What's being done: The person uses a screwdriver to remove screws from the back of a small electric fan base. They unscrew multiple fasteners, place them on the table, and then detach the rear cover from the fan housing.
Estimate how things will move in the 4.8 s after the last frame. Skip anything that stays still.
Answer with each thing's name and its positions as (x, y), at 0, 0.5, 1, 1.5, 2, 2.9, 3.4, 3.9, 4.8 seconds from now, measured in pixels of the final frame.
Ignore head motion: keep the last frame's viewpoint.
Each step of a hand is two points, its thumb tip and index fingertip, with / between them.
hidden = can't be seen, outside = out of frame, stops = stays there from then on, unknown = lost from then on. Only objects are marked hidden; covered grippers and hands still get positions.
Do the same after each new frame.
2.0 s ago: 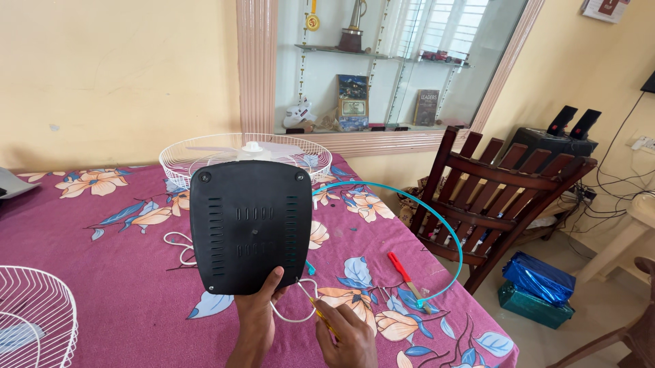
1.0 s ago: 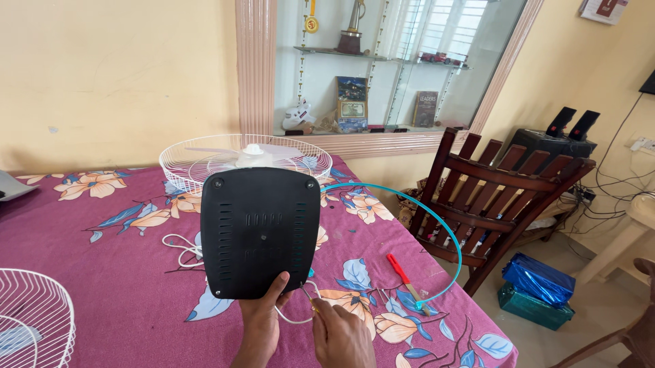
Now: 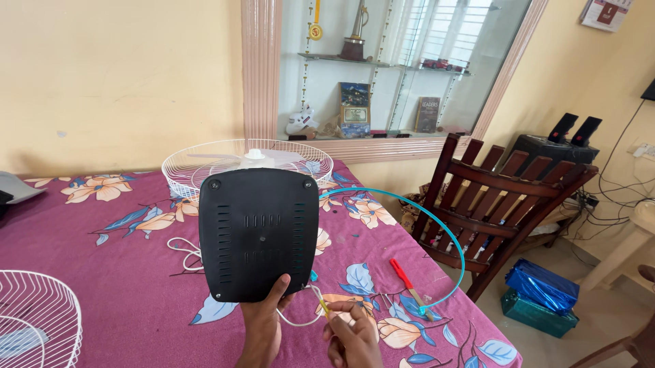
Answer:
table fan with black base: (258, 223) (260, 223) (264, 225) (275, 225) (269, 225) (261, 224) (266, 226) (270, 227) (262, 223)
left hand: (287, 276)/(269, 264) (288, 277)/(272, 266) (289, 279)/(275, 269) (299, 280)/(282, 268) (296, 280)/(281, 270) (289, 277)/(274, 266) (291, 280)/(277, 271) (296, 279)/(282, 271) (285, 278)/(276, 269)

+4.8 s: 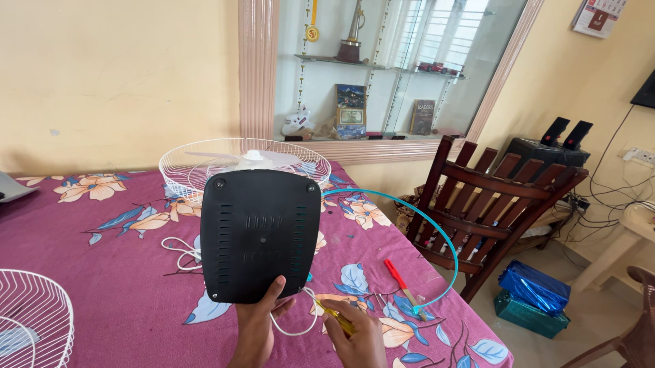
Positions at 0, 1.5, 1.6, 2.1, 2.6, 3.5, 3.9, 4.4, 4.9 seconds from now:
table fan with black base: (260, 224) (275, 229) (277, 230) (283, 233) (285, 227) (289, 229) (282, 222) (283, 223) (287, 230)
yellow-handled screwdriver: (334, 315) (321, 315) (322, 316) (322, 318) (325, 323) (332, 322) (327, 324) (323, 323) (316, 326)
left hand: (282, 279)/(273, 270) (294, 285)/(278, 271) (296, 286)/(279, 271) (298, 288)/(281, 275) (299, 283)/(287, 280) (295, 284)/(288, 280) (286, 280)/(275, 269) (286, 280)/(276, 269) (291, 284)/(285, 275)
right hand: (325, 316)/(324, 302) (323, 327)/(321, 303) (320, 322)/(321, 304) (327, 319)/(321, 321) (334, 318)/(321, 320) (325, 325)/(325, 310) (324, 330)/(322, 310) (323, 332)/(319, 313) (316, 334)/(315, 314)

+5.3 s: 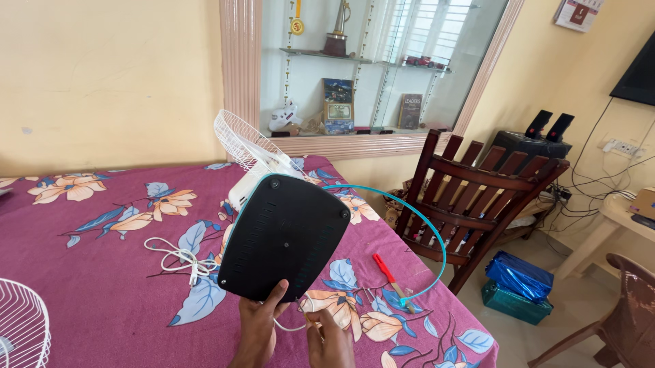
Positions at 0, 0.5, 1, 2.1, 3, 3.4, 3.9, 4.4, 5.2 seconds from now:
table fan with black base: (281, 228) (280, 224) (271, 222) (275, 223) (280, 224) (274, 220) (275, 221) (263, 214) (265, 216)
yellow-handled screwdriver: (310, 323) (310, 326) (326, 317) (308, 319) (307, 323) (309, 320) (342, 296) (318, 322) (303, 316)
left hand: (284, 283)/(277, 275) (283, 280)/(273, 272) (277, 276)/(270, 268) (278, 279)/(274, 270) (283, 280)/(277, 273) (277, 278)/(272, 269) (277, 275)/(273, 266) (265, 268)/(259, 262) (267, 271)/(261, 262)
right hand: (311, 324)/(310, 315) (316, 318)/(307, 315) (321, 320)/(319, 308) (310, 330)/(307, 305) (314, 317)/(304, 321) (316, 315)/(309, 318) (335, 301)/(336, 285) (316, 325)/(316, 309) (304, 324)/(305, 311)

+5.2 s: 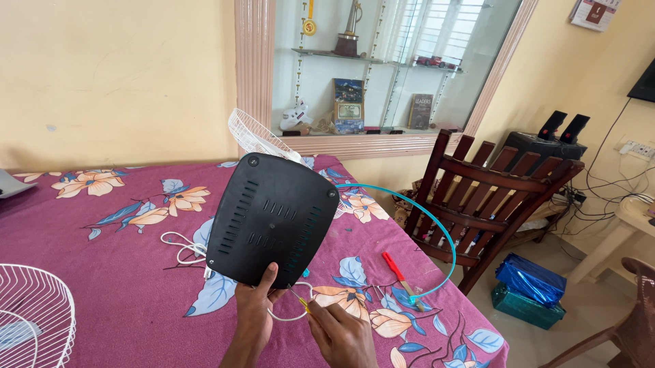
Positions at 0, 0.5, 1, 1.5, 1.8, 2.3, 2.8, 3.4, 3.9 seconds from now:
table fan with black base: (272, 211) (274, 212) (285, 217) (294, 221) (294, 221) (291, 222) (276, 213) stops
yellow-handled screwdriver: (309, 311) (310, 309) (309, 314) (311, 313) (310, 314) (311, 319) (327, 303) (306, 316) (306, 313)
left hand: (274, 265)/(268, 256) (276, 268)/(268, 256) (284, 271)/(282, 263) (290, 273)/(285, 266) (290, 274)/(286, 268) (287, 274)/(280, 266) (275, 267)/(267, 259) stops
right hand: (309, 319)/(311, 306) (311, 321)/(310, 300) (309, 323)/(308, 300) (312, 316)/(310, 303) (313, 312)/(304, 312) (315, 312)/(299, 312) (327, 305)/(327, 302) (307, 324)/(305, 308) (308, 321)/(306, 305)

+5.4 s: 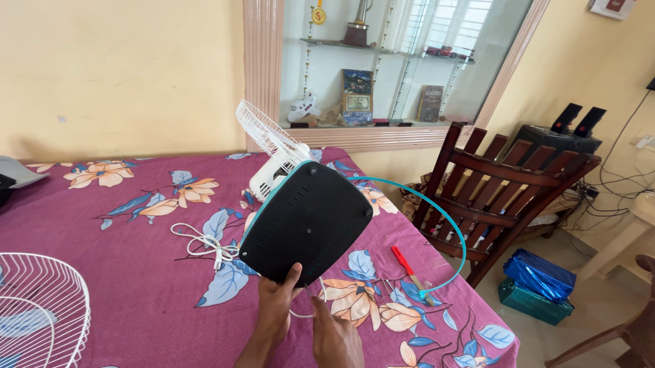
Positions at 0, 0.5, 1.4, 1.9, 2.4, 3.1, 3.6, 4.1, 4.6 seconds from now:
table fan with black base: (302, 214) (299, 212) (307, 217) (298, 216) (291, 209) stops
yellow-handled screwdriver: (316, 307) (318, 308) (319, 309) (316, 311) (334, 293) (326, 309) (323, 307) (318, 305) (316, 302)
left hand: (298, 265)/(296, 258) (296, 265)/(296, 257) (302, 271)/(298, 265) (294, 269)/(292, 263) (289, 263)/(289, 256) (286, 262)/(282, 255) (286, 262)/(285, 255) stops
right hand: (315, 314)/(313, 293) (314, 312)/(317, 294) (322, 306)/(307, 303) (324, 304)/(304, 305) (337, 298)/(334, 283) (321, 312)/(320, 294) (321, 311)/(319, 293) (316, 304)/(315, 295) (316, 304)/(315, 304)

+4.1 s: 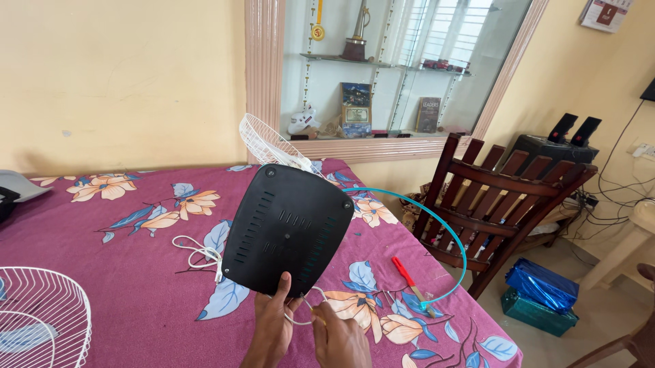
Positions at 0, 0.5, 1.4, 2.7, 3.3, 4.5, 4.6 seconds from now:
table fan with black base: (287, 220) (291, 220) (286, 218) (288, 214) (292, 217) (302, 222) (300, 222)
yellow-handled screwdriver: (317, 317) (315, 315) (340, 309) (320, 315) (317, 315) stops
right hand: (315, 316)/(314, 307) (316, 316)/(315, 316) (342, 313)/(335, 305) (320, 322)/(319, 306) (315, 328)/(313, 300) (313, 319)/(311, 305) (311, 316)/(309, 304)

